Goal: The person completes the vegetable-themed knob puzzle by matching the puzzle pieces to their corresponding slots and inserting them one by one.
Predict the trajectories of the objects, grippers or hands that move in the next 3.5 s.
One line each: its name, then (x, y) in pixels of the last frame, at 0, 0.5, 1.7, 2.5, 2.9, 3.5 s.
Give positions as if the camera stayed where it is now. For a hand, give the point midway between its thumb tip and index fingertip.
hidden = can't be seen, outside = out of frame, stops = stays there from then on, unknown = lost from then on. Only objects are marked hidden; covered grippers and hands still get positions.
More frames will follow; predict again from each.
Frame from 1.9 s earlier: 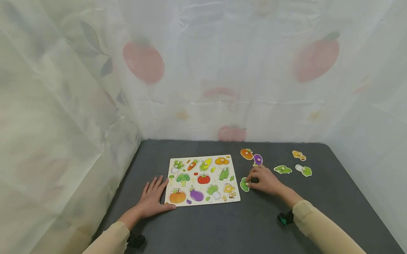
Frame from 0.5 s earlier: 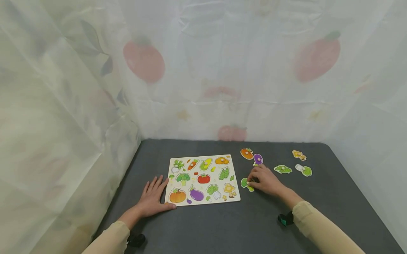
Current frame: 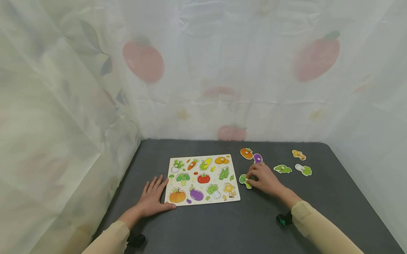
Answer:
green broccoli puzzle piece: (245, 181) (219, 171) (183, 178) stops
right hand: (242, 182) (215, 173) (180, 179) stops

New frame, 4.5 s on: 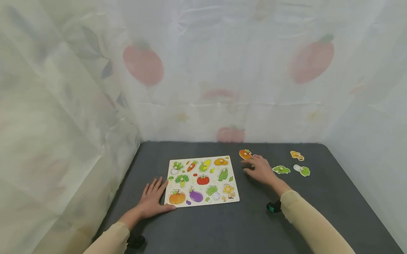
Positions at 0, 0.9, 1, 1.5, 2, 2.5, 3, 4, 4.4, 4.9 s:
red tomato puzzle piece: hidden (260, 174) (260, 174) (260, 175) (259, 175) (259, 175) (241, 171) (207, 176) (203, 179) (203, 180)
right hand: (239, 167) (257, 175) (257, 175) (257, 176) (256, 176) (257, 176) (238, 172) (204, 177) (200, 179) (199, 181)

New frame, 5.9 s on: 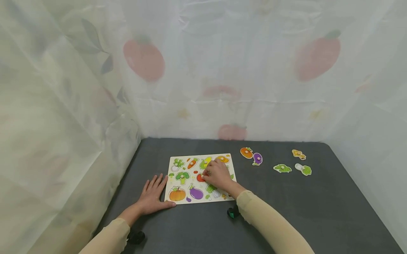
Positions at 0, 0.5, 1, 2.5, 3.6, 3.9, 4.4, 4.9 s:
green pea pod puzzle piece: (282, 168) (282, 168) (282, 168) (282, 168) (279, 169) (276, 168) (256, 164) (238, 166)
right hand: (198, 178) (211, 165) (234, 162) (280, 169) (277, 171) (273, 169) (254, 165) (235, 166)

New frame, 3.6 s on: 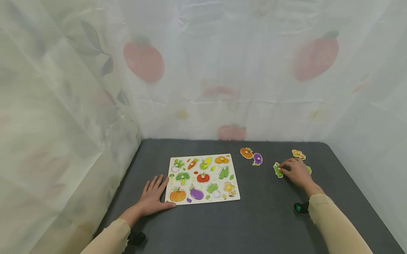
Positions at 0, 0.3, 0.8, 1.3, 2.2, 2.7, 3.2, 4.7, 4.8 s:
green pea pod puzzle piece: (279, 169) (276, 168) (256, 165) (238, 166) (225, 172) stops
right hand: (277, 171) (273, 169) (254, 166) (235, 167) (224, 171) (222, 172) stops

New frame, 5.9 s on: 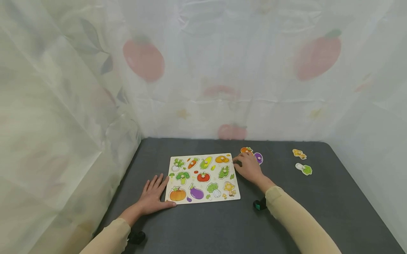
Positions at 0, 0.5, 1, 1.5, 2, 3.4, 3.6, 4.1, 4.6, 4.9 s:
orange pumpkin puzzle piece: (247, 151) (247, 151) (247, 152) (247, 152) (247, 152) (247, 152) (247, 152) (247, 151) (230, 148) (209, 160)
right hand: (230, 163) (241, 155) (245, 151) (246, 152) (245, 152) (245, 152) (246, 152) (246, 152) (227, 150) (206, 162)

